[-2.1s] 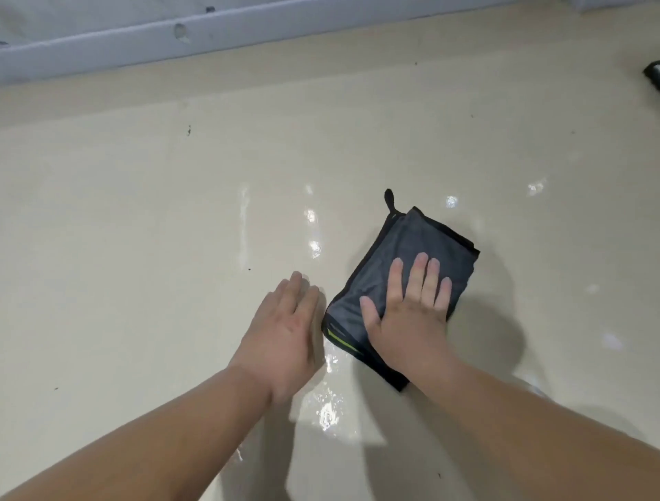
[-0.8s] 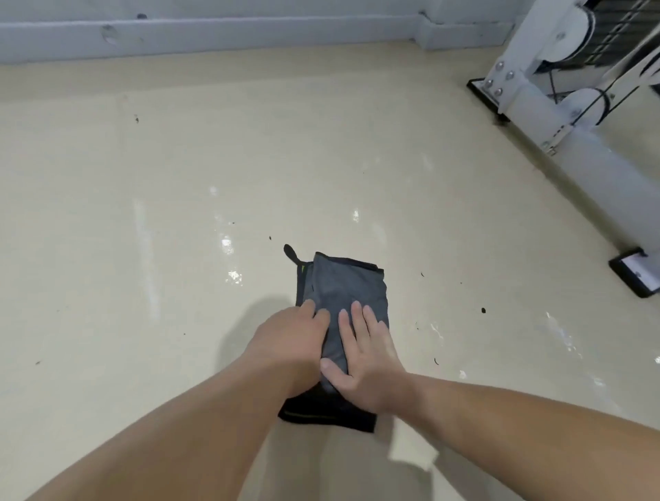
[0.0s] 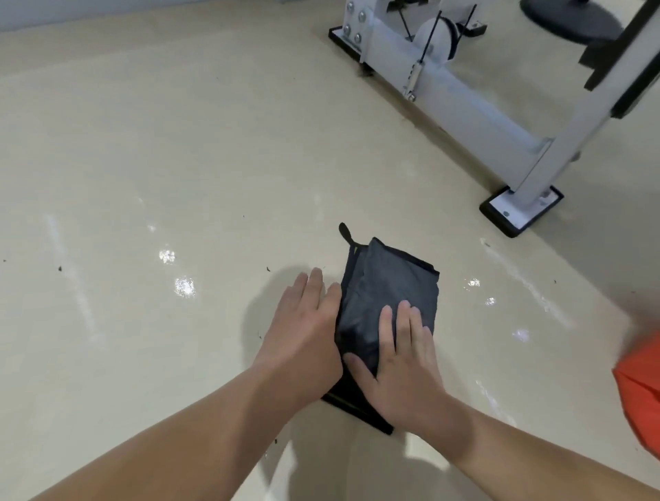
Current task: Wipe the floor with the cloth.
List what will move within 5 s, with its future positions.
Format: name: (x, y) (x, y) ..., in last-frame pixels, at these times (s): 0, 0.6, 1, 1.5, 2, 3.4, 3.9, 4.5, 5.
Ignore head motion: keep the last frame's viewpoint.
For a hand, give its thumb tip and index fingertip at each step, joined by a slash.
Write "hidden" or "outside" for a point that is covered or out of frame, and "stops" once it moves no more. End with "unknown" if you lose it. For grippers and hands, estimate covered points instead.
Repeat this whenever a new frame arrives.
gray cloth with black trim and green lining: (382, 329) (487, 301) (431, 373) (408, 368) (127, 396) outside outside outside outside
left hand: (323, 334)/(333, 277) (368, 342)/(386, 289) (376, 359)/(385, 312) (423, 406)/(426, 358) (170, 416)/(137, 378) outside outside outside outside
right hand: (350, 351)/(389, 306) (458, 295)/(489, 275) (390, 377)/(425, 343) (452, 337)/(445, 327) (252, 304)/(253, 291) outside/(5, 448) outside outside outside

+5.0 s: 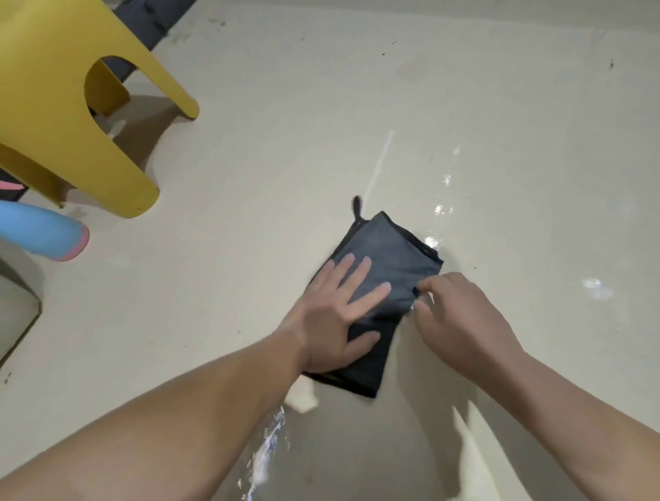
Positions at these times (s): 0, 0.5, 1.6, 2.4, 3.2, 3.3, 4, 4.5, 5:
gray cloth with black trim and green lining: (369, 303) (261, 331) (399, 384) outside outside outside outside outside outside
left hand: (373, 333)/(382, 286) (280, 357)/(275, 306) (435, 419)/(419, 359) outside/(616, 454) outside outside outside outside outside
right hand: (421, 299)/(417, 285) (284, 285)/(295, 278) (418, 322)/(428, 330) outside/(634, 451) outside outside outside outside outside

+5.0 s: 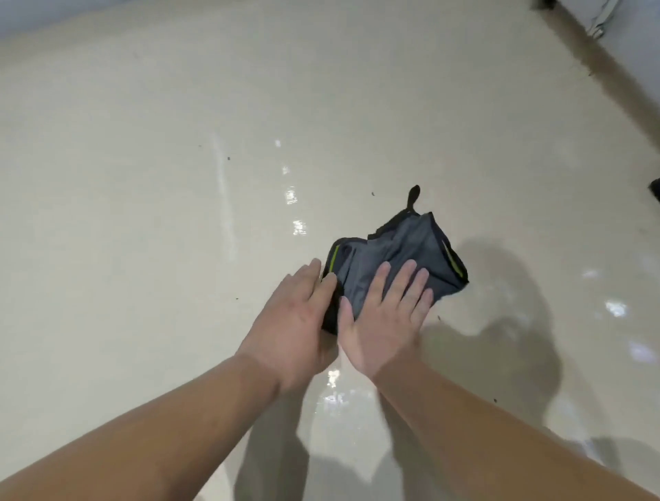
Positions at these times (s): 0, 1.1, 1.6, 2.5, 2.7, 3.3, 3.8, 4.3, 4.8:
gray cloth with black trim and green lining: (394, 269) (270, 435) (301, 432) outside outside outside outside outside (147, 484)
left hand: (332, 335)/(328, 288) (231, 480)/(254, 404) (227, 493)/(260, 429) outside outside outside outside/(298, 500) outside outside/(176, 461)
right hand: (347, 301)/(390, 270) (253, 486)/(318, 430) (267, 449)/(315, 399) outside outside outside outside outside outside

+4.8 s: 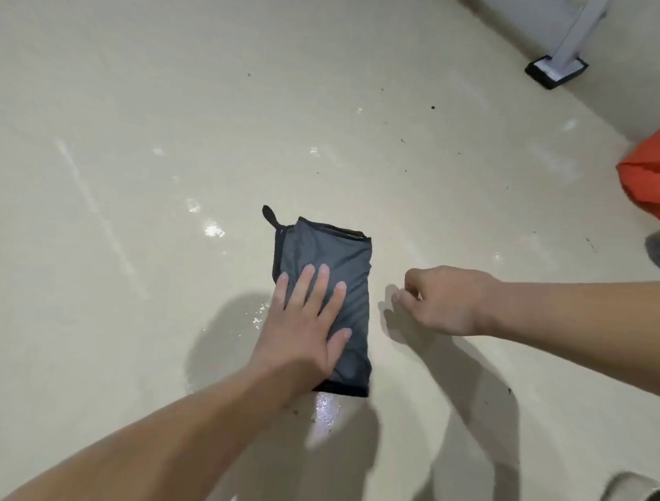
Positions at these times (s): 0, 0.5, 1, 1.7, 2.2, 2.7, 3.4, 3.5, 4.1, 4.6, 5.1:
gray cloth with black trim and green lining: (325, 305) (126, 360) outside outside outside outside (289, 406) (323, 396) (361, 383) (471, 309) (623, 302)
left hand: (346, 327)/(338, 282) (145, 377)/(134, 328) outside/(85, 464) outside outside outside (318, 444)/(315, 379) (362, 423)/(352, 361) (322, 430)/(321, 367) (456, 366)/(450, 318) (630, 339)/(621, 290)
right hand: (398, 284)/(415, 298) (207, 307)/(221, 307) (32, 407)/(51, 401) outside outside outside (288, 353)/(309, 357) (325, 341)/(339, 350) (349, 435)/(341, 345) (463, 329)/(459, 277) (604, 316)/(615, 282)

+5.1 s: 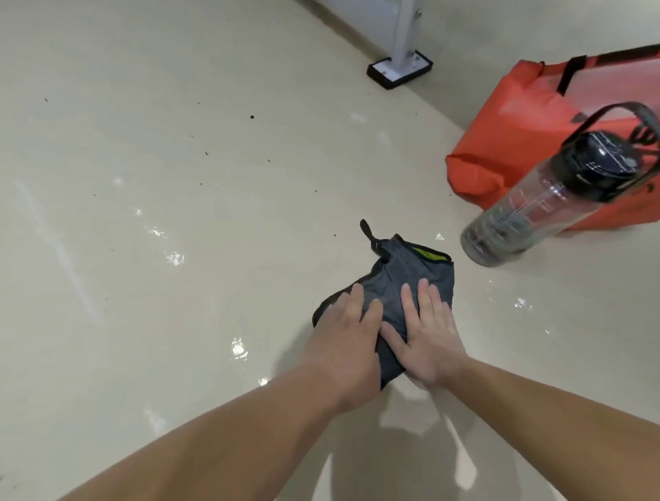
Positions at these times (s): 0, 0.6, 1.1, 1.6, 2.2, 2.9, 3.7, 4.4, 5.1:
gray cloth with black trim and green lining: (392, 305) (413, 356) (330, 469) (342, 480) (495, 421) outside (334, 476) outside outside
left hand: (374, 346)/(377, 293) (287, 360)/(332, 312) (267, 436)/(327, 389) outside/(304, 466) (419, 488)/(435, 428) outside/(440, 466) outside outside outside
right hand: (383, 320)/(408, 281) (368, 365)/(428, 355) outside/(374, 485) (292, 500)/(353, 435) (465, 430)/(510, 397) outside outside/(334, 451) outside outside

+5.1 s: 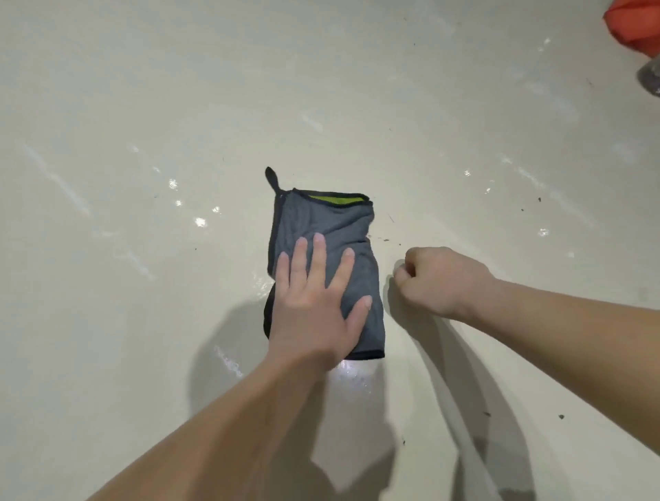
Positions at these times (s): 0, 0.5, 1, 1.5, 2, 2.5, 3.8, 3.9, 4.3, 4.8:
gray cloth with black trim and green lining: (324, 274) (377, 309) (489, 397) (635, 459) outside outside outside outside outside outside
left hand: (362, 297)/(343, 252) (423, 345)/(404, 291) (520, 460)/(529, 396) outside outside/(617, 440) outside outside outside outside outside/(190, 476)
right hand: (399, 264)/(414, 278) (463, 325)/(486, 353) (646, 459)/(641, 460) outside (637, 452)/outside outside outside/(403, 471) outside outside (243, 458)/(258, 463)

